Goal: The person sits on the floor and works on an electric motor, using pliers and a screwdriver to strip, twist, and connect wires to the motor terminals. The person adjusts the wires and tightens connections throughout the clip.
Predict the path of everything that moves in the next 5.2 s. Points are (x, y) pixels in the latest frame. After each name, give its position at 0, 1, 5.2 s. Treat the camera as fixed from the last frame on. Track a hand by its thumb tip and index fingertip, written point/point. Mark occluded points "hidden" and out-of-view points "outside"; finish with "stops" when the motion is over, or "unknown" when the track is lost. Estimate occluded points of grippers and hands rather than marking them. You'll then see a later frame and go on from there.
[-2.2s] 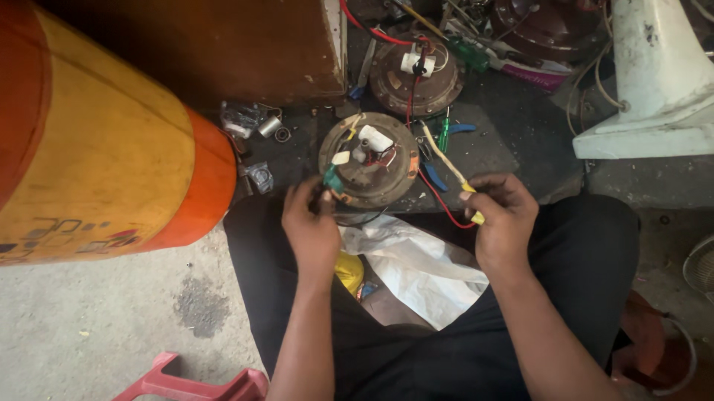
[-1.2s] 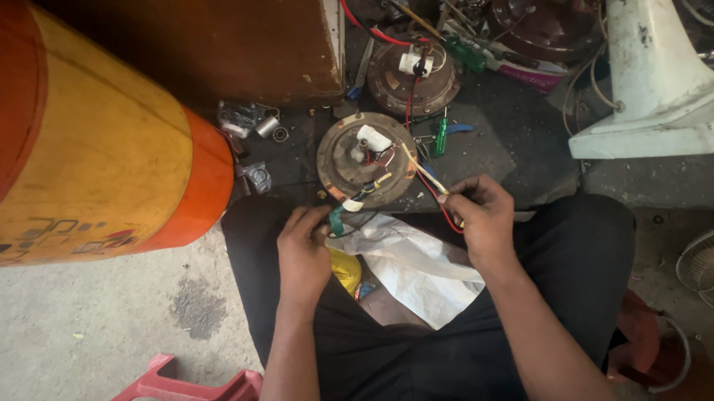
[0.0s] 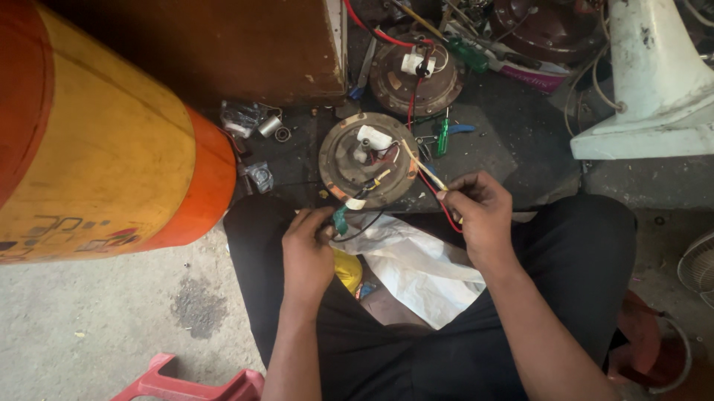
yellow test probe with red lead: (435, 179) (458, 197) hidden
green-taped test probe with black lead: (356, 202) (483, 197) hidden
left hand: (328, 231)/(333, 208) (132, 197)/(66, 133) outside
right hand: (444, 195)/(452, 190) (463, 220)/(456, 218) (458, 44)/outside

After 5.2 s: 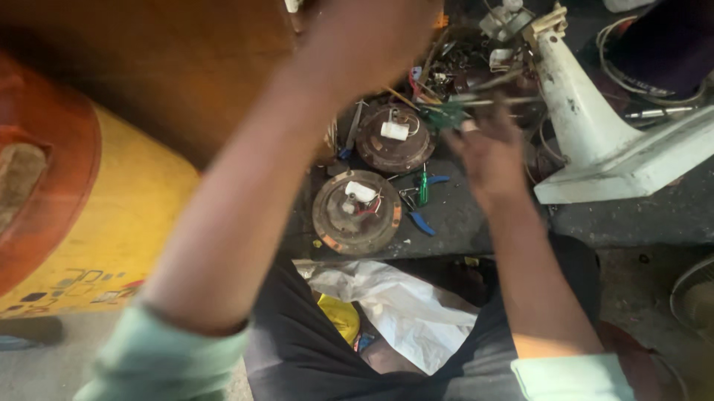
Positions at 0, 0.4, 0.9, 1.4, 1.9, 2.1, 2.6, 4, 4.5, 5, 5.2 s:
round brown fan motor with white capacitor and wires: (357, 213) (357, 213) (336, 217) (349, 222) (339, 219) (338, 219) (350, 223) (331, 239) (356, 235) (376, 225) (379, 220)
green-handled screwdriver: (423, 186) (420, 176) (413, 201) (370, 242) (356, 243) (353, 246) (364, 238) (346, 260) (373, 249) (399, 237) (407, 231)
left hand: (420, 29)/(430, 1) (360, 159)/(378, 119) (322, 224)/(340, 183) (351, 227)/(338, 193) (336, 227)/(324, 192) (336, 226)/(322, 191) (339, 222)/(329, 192) (323, 237)/(310, 202) (346, 233)/(333, 198) (368, 226)/(356, 192) (371, 223)/(358, 189)
right hand: (474, 129)/(494, 97) (415, 200)/(414, 175) (417, 205)/(424, 199) (372, 249)/(373, 238) (356, 249)/(358, 234) (356, 250)/(355, 233) (357, 232)/(360, 222) (342, 252)/(345, 241) (366, 244)/(368, 234) (386, 236)/(391, 225) (397, 235)/(401, 219)

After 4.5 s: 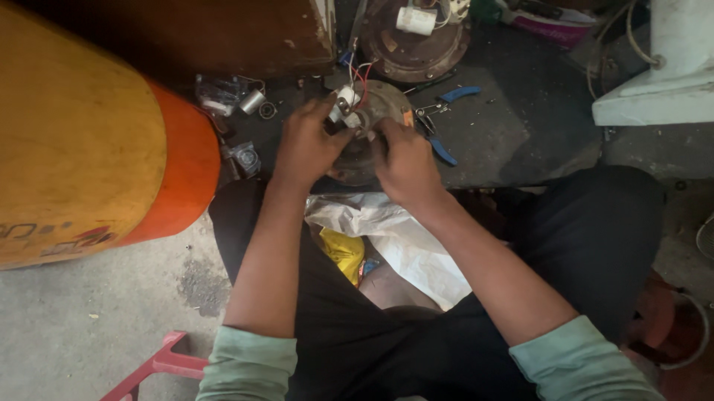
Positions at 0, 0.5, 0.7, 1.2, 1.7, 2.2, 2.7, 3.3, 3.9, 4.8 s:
round brown fan motor with white capacitor and wires: (363, 133) (385, 122) (389, 117) (393, 108) (400, 101) (406, 115) stops
green-handled screwdriver: (378, 140) (406, 129) (417, 123) (450, 63) (459, 66) (461, 88) (465, 100) (452, 96) (441, 115) (431, 105)
left hand: (353, 131)/(338, 91) (377, 124)/(363, 83) (381, 121)/(366, 79) (383, 120)/(376, 71) (383, 116)/(371, 74) (424, 123)/(419, 126) (439, 116)/(430, 108) (431, 139)/(432, 124) (419, 149)/(419, 143) (372, 154)/(364, 148)
right hand: (374, 142)/(376, 130) (396, 133)/(402, 120) (409, 133)/(415, 113) (430, 75)/(435, 47) (451, 83)/(454, 60) (446, 105)/(457, 94) (448, 122)/(456, 103) (432, 116)/(434, 110) (423, 135)/(422, 123) (410, 128)/(414, 109)

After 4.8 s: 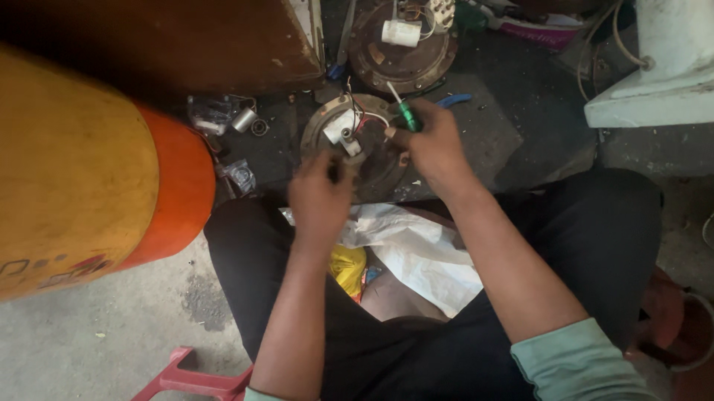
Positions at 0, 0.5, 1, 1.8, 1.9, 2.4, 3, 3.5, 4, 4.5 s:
round brown fan motor with white capacitor and wires: (354, 145) (365, 143) (378, 135) (400, 126) (399, 128) (470, 156) (411, 177) (416, 145) (404, 154) (407, 141)
green-handled screwdriver: (405, 110) (433, 99) (484, 113) (503, 110) stops
left hand: (350, 164)/(342, 158) (363, 155)/(342, 113) (384, 140)/(367, 97) (417, 100)/(387, 83) (416, 95)/(386, 83) (428, 67)/(419, 96) (441, 123)/(395, 95) (433, 123)/(403, 97) (422, 127)/(392, 108) (419, 118)/(390, 100)
right hand: (389, 134)/(393, 114) (415, 117)/(425, 96) (476, 119)/(486, 104) (466, 127)/(468, 117) (463, 125)/(464, 117) (498, 126)/(467, 118) (418, 168)/(399, 152) (475, 116)/(436, 116) (460, 118)/(440, 125) (500, 114)/(521, 86)

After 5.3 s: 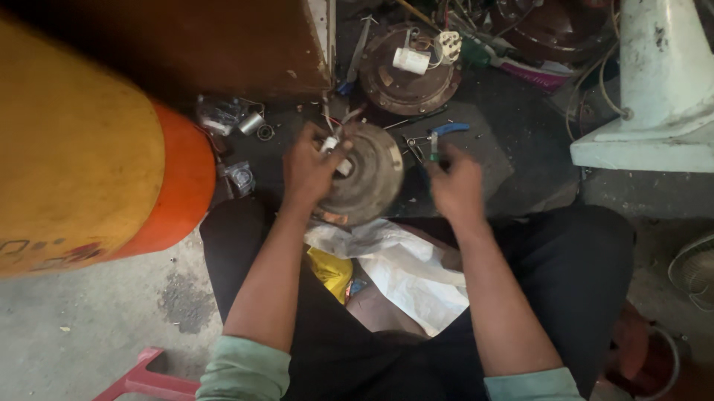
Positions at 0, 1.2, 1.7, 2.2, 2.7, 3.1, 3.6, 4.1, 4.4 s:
round brown fan motor with white capacitor and wires: (351, 174) (346, 180) stops
green-handled screwdriver: (435, 155) (427, 168) stops
left hand: (352, 146)/(328, 139) (368, 210)/(366, 193) (358, 209)/(358, 194) (340, 175)/(324, 160) (319, 168)/(309, 156) (322, 167)/(312, 156) stops
right hand: (433, 164)/(437, 152) (377, 195)/(379, 192) (364, 190)/(364, 192) (362, 182)/(365, 177) (340, 171)/(343, 154) (343, 163)/(348, 157) stops

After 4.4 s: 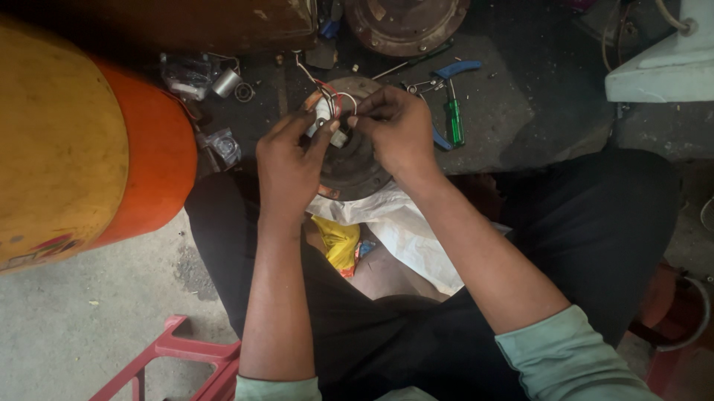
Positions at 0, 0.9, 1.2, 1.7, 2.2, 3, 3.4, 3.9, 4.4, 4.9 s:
green-handled screwdriver: (454, 116) (454, 116) (454, 116) (454, 116) (454, 116) (454, 116) (446, 113) (372, 151) stops
left hand: (334, 125)/(321, 113) (330, 124)/(320, 98) (329, 125)/(319, 100) (328, 125)/(317, 96) (332, 121)/(316, 101) (336, 126)/(315, 109) (328, 123)/(316, 116) (327, 119)/(318, 108) stops
right hand: (352, 121)/(361, 113) (353, 122)/(364, 116) (350, 121)/(362, 117) (348, 123)/(359, 114) (349, 125)/(359, 116) (356, 127)/(368, 121) (445, 124)/(460, 111) (367, 158)/(371, 142) stops

